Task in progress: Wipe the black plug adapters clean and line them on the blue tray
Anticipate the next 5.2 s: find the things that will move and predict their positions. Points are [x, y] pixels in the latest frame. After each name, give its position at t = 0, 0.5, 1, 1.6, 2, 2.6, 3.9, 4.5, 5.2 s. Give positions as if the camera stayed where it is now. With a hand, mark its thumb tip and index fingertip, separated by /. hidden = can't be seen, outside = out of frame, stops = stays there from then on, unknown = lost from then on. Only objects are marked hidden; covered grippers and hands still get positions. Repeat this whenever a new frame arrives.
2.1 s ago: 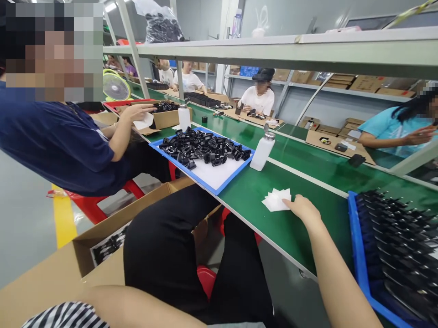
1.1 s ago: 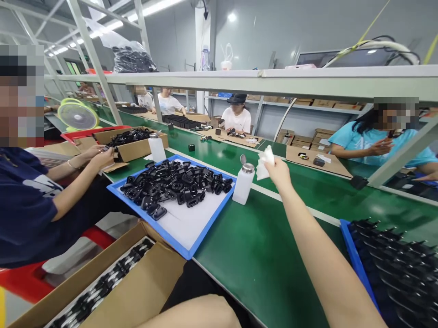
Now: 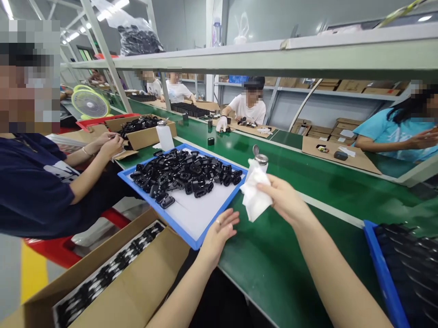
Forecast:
white cleaning cloth: [255, 191] [235, 260] [247, 258] [264, 253] [269, 256] [269, 260] [257, 255] [257, 259] [252, 255]
left hand: [233, 225]/[236, 214] [220, 257]/[228, 247] [223, 245]/[231, 240] [256, 248]/[262, 243] [265, 250]/[265, 247] [260, 248]/[263, 248] [259, 250]/[257, 250] [255, 254]/[253, 254] [243, 253]/[244, 254]
right hand: [256, 183]/[251, 178] [241, 262]/[244, 242] [265, 266]/[265, 252] [276, 258]/[276, 253] [278, 252]/[277, 255] [282, 258]/[288, 264] [263, 253]/[258, 238] [260, 265]/[258, 257] [259, 262]/[273, 264]

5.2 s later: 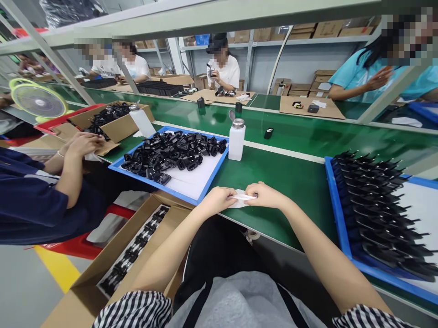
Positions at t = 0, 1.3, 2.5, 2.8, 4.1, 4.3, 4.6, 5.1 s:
white cleaning cloth: [241, 198] [246, 193] [250, 188] [250, 188] [242, 189] [248, 188] [250, 189] [244, 216]
black plug adapter: [268, 133] [268, 133] [281, 142] [284, 143] [270, 160] stops
left hand: [234, 198]/[235, 200] [232, 199]/[236, 202] [263, 204]/[259, 184] [262, 201]/[256, 181] [233, 191]/[231, 177] [246, 180]/[236, 172] [255, 174]/[248, 167] [239, 230]/[248, 212]
right hand: [246, 201]/[256, 199] [265, 204]/[259, 204] unknown

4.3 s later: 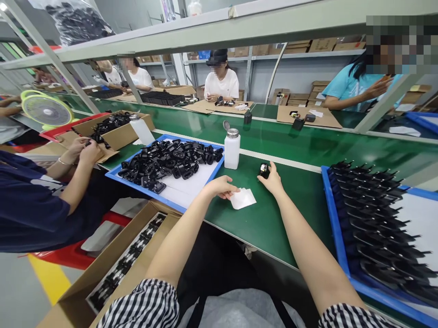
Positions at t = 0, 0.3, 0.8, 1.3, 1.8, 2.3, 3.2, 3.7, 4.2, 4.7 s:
white cleaning cloth: [242, 198] [244, 199] [238, 228] [199, 124] [237, 130] [239, 133] [237, 132] [237, 133] [240, 137] [217, 171]
black plug adapter: [264, 170] [265, 171] [265, 171] [269, 168] [270, 167] [269, 167] [269, 167] [267, 167] [267, 168] [237, 183]
left hand: [241, 190]/[231, 181] [249, 184]/[243, 177] [232, 243]/[242, 224] [206, 133]/[207, 122] [237, 134]/[240, 127] [238, 135]/[242, 129] [238, 136]/[243, 129] [237, 137]/[243, 129] [235, 137]/[241, 131] [211, 167]/[216, 164]
right hand: [258, 176]/[268, 161] [259, 176]/[268, 161] [257, 176]/[265, 162] [258, 171]/[267, 160] [258, 172]/[267, 161] [258, 172]/[267, 161] [257, 172]/[266, 162] [257, 172]/[265, 162] [257, 172]/[265, 163] [234, 189]/[238, 176]

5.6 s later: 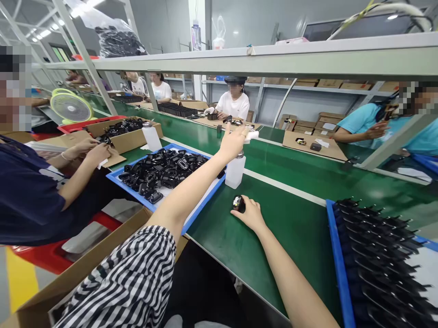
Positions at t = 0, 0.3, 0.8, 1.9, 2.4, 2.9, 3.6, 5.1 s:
white cleaning cloth: [248, 135] [243, 154] [240, 153] [244, 158] stops
black plug adapter: [239, 204] [238, 203] [239, 203] [238, 203] [238, 204] [231, 207] [223, 211] [230, 206]
left hand: [240, 140]/[247, 133] [241, 156]/[247, 150] [236, 155]/[244, 149] [239, 157]/[246, 150] stops
right hand: [232, 210]/[237, 196] [232, 210]/[237, 196] [231, 210]/[237, 196] [232, 209]/[237, 197] [233, 208]/[237, 196] [228, 214]/[229, 200] [226, 221]/[214, 206] [273, 170]/[273, 168]

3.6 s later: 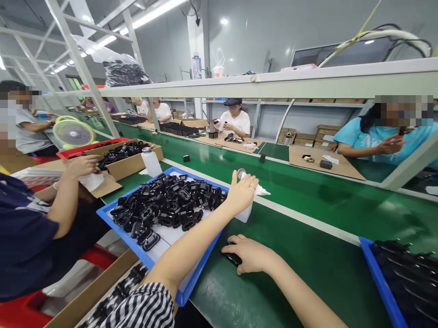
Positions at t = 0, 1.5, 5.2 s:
black plug adapter: [233, 258] [241, 252] [241, 252]
right hand: [238, 274]/[221, 250] [285, 196]/[285, 193] unknown

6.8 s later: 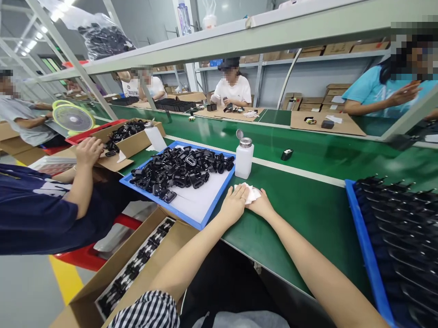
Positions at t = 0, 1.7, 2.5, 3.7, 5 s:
white cleaning cloth: [250, 193] [186, 221] [182, 224] [208, 223] [221, 231]
black plug adapter: [287, 154] [275, 149] [207, 221] [227, 217] [253, 213]
left hand: [242, 199]/[248, 189] [183, 220]/[181, 207] [191, 234]/[199, 221] [210, 240]/[204, 214] [218, 230]/[226, 226]
right hand: [243, 202]/[239, 190] [257, 152]/[264, 142] [198, 231]/[191, 216] [211, 223]/[199, 204] [237, 219]/[249, 205]

